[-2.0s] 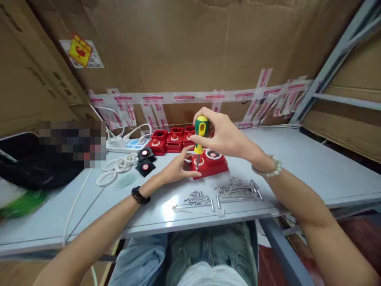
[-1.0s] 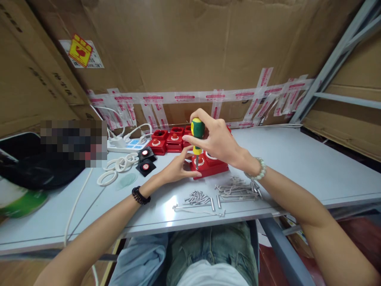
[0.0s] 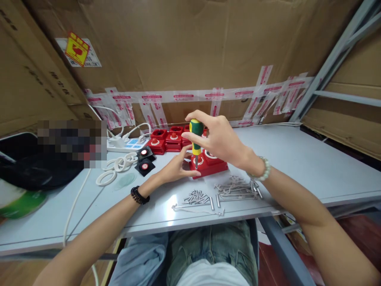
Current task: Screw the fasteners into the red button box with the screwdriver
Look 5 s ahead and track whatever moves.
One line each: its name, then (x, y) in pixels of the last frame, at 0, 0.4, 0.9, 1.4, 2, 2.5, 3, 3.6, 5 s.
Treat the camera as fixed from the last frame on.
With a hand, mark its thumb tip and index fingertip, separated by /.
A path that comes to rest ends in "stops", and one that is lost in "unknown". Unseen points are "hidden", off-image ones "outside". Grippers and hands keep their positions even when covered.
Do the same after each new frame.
green and yellow screwdriver: (196, 139) (200, 141) (199, 140) (196, 141) (196, 140) (201, 141) (200, 139) (198, 140) (240, 182)
red button box with white ring: (209, 164) (209, 163) (209, 164) (209, 164) (209, 164) (209, 163) (209, 163) (209, 164) (194, 163)
left hand: (200, 174)/(198, 148) (200, 174)/(197, 147) (200, 174)/(197, 147) (200, 173)/(197, 147) (200, 173)/(197, 147) (200, 174)/(197, 146) (201, 174)/(197, 146) (201, 174)/(197, 146) (189, 178)/(188, 153)
right hand: (185, 133)/(186, 124) (189, 129)/(193, 127) (190, 135)/(192, 125) (190, 144)/(182, 133) (189, 134)/(187, 124) (192, 139)/(188, 133) (191, 125)/(202, 129) (187, 135)/(195, 132) (244, 188)/(245, 190)

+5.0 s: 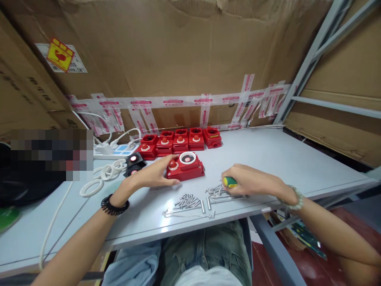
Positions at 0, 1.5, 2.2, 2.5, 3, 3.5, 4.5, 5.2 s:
green and yellow screwdriver: (229, 183) (223, 160) (239, 162) (238, 162) (241, 160) (240, 157) (231, 159) (232, 161)
right hand: (233, 188)/(233, 190) (226, 164)/(228, 164) (235, 151)/(241, 157) (234, 152)/(238, 158) (238, 147)/(243, 155) (248, 142)/(247, 149) (232, 152)/(236, 150) (232, 153)/(237, 154)

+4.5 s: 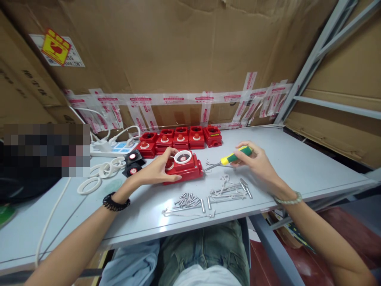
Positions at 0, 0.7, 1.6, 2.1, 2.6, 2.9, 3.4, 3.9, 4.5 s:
left hand: (182, 176)/(181, 157) (180, 176)/(179, 157) (181, 176)/(179, 157) (181, 178)/(181, 157) (181, 178)/(181, 157) (181, 178)/(181, 157) (180, 178)/(181, 157) (197, 176)/(202, 176) (197, 175)/(200, 176)
right hand: (233, 151)/(237, 149) (233, 153)/(238, 153) (232, 153)/(236, 154) stops

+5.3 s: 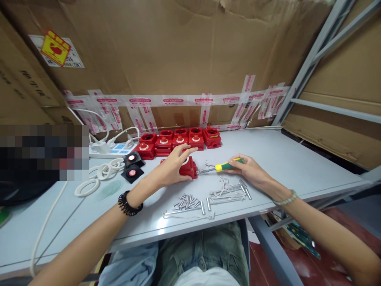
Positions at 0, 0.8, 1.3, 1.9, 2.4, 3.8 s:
left hand: (191, 177)/(198, 150) (188, 177)/(192, 155) (189, 178)/(193, 155) (189, 177)/(194, 155) (189, 176)/(195, 161) (189, 175)/(192, 175)
right hand: (227, 161)/(231, 161) (224, 163)/(230, 162) (224, 162)/(228, 162) (227, 161)/(231, 169) (226, 160)/(232, 169) (223, 152)/(230, 159)

